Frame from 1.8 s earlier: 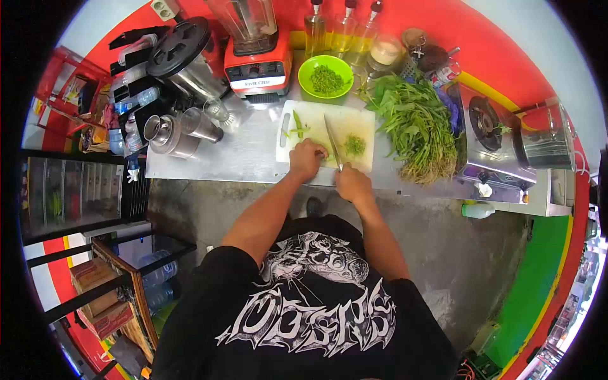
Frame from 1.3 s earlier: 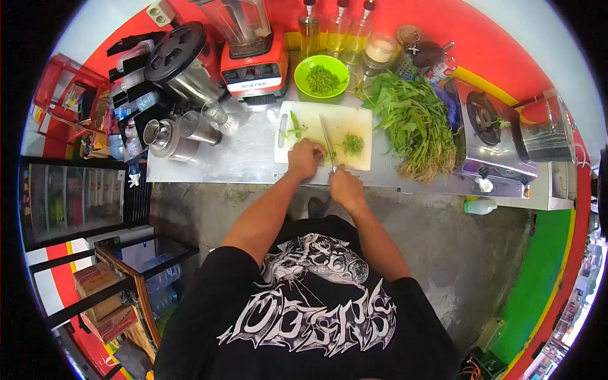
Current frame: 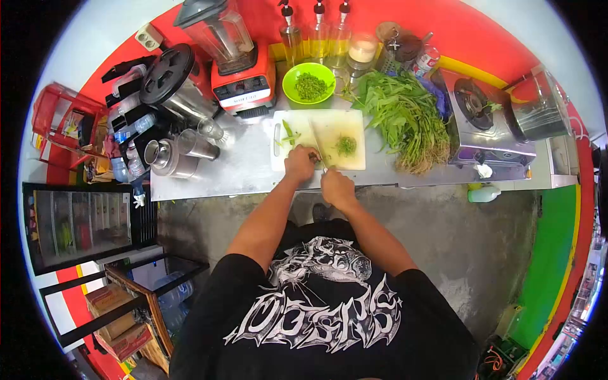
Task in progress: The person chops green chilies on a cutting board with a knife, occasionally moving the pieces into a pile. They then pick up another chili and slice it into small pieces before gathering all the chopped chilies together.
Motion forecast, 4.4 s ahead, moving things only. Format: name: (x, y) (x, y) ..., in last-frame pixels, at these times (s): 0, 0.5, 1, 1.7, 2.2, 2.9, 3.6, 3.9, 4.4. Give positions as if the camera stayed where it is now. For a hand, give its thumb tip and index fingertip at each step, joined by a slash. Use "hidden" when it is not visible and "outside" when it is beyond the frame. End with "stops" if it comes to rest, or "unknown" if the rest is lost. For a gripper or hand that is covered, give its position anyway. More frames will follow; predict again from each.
left hand: (315, 158)/(318, 158) (314, 158)/(318, 158) (318, 155)/(310, 147) stops

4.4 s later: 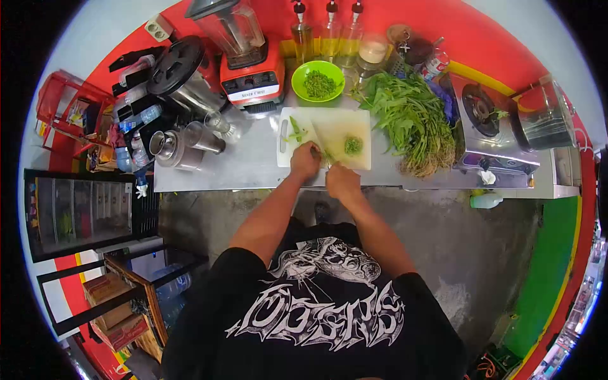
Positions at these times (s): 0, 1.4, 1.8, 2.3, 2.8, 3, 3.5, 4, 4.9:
kitchen knife: (322, 146) (323, 151) (322, 150) (320, 146) (317, 145) (316, 140) (327, 149) (338, 147) (346, 145)
left hand: (318, 153)/(315, 148) (318, 155)/(317, 147) (315, 154)/(313, 152) (316, 149)/(309, 145) (315, 153)/(313, 152) (314, 153)/(312, 151) (295, 169)/(294, 161) (296, 171)/(296, 163) (288, 141)/(286, 139)
right hand: (331, 175)/(337, 170) (333, 177)/(339, 176) (328, 177)/(336, 178) (327, 173)/(336, 174) (324, 171)/(332, 173) (327, 166)/(330, 166) (329, 171)/(339, 170) (341, 170)/(351, 169) (345, 168)/(352, 173)

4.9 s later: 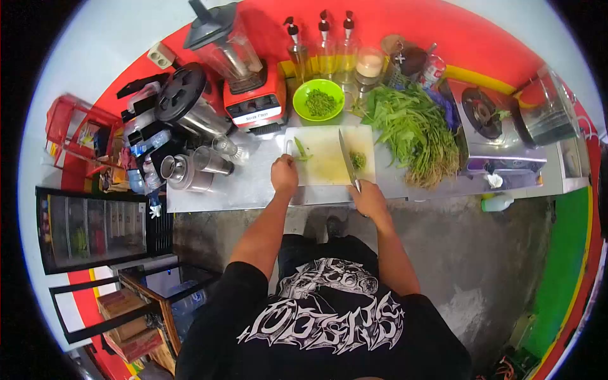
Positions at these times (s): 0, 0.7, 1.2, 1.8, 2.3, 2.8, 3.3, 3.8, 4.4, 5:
kitchen knife: (349, 161) (347, 160) (344, 168) (341, 167) (337, 165) (334, 161) (332, 160) (331, 163) stops
thin green chili strips: (298, 159) (294, 162) (315, 170) (327, 175) stops
left hand: (293, 161)/(291, 159) (289, 154)/(285, 152) (314, 164)/(313, 160) (328, 174)/(327, 165) (326, 172)/(325, 166) (325, 171)/(324, 162) (326, 173)/(326, 170) stops
right hand: (349, 184)/(357, 188) (353, 183)/(358, 178) (351, 186)/(358, 184) (348, 188)/(354, 188) (344, 184)/(350, 183) (341, 184)/(348, 182) (338, 184)/(345, 182) (339, 191)/(346, 186) (340, 201)/(345, 190) (338, 192)/(343, 185)

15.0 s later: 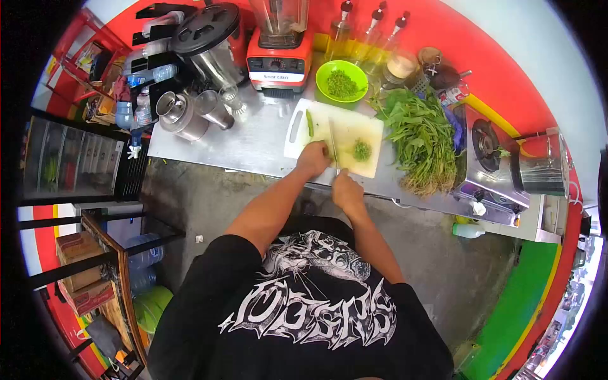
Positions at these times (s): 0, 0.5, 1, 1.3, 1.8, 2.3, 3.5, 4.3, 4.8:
kitchen knife: (334, 147) (333, 145) (332, 142) (332, 145) (333, 145) (358, 145) (350, 155) (360, 154) (354, 153)
long green chili: (310, 123) (310, 123) (310, 123) (310, 123) (310, 123) (310, 123) (310, 123) (304, 136) (277, 151)
left hand: (328, 157)/(325, 152) (327, 156)/(323, 149) (326, 156)/(324, 150) (325, 157)/(324, 152) (322, 155)/(322, 154) (321, 157)/(321, 157) (310, 145)/(308, 141) (293, 138)/(293, 137) (270, 137)/(272, 137)
right hand: (337, 180)/(344, 176) (340, 176)/(345, 170) (337, 175)/(342, 169) (335, 179)/(342, 176) (331, 175)/(340, 169) (353, 171)/(361, 170) (351, 183)/(360, 183) (362, 178)/(366, 179) (364, 178)/(367, 177)

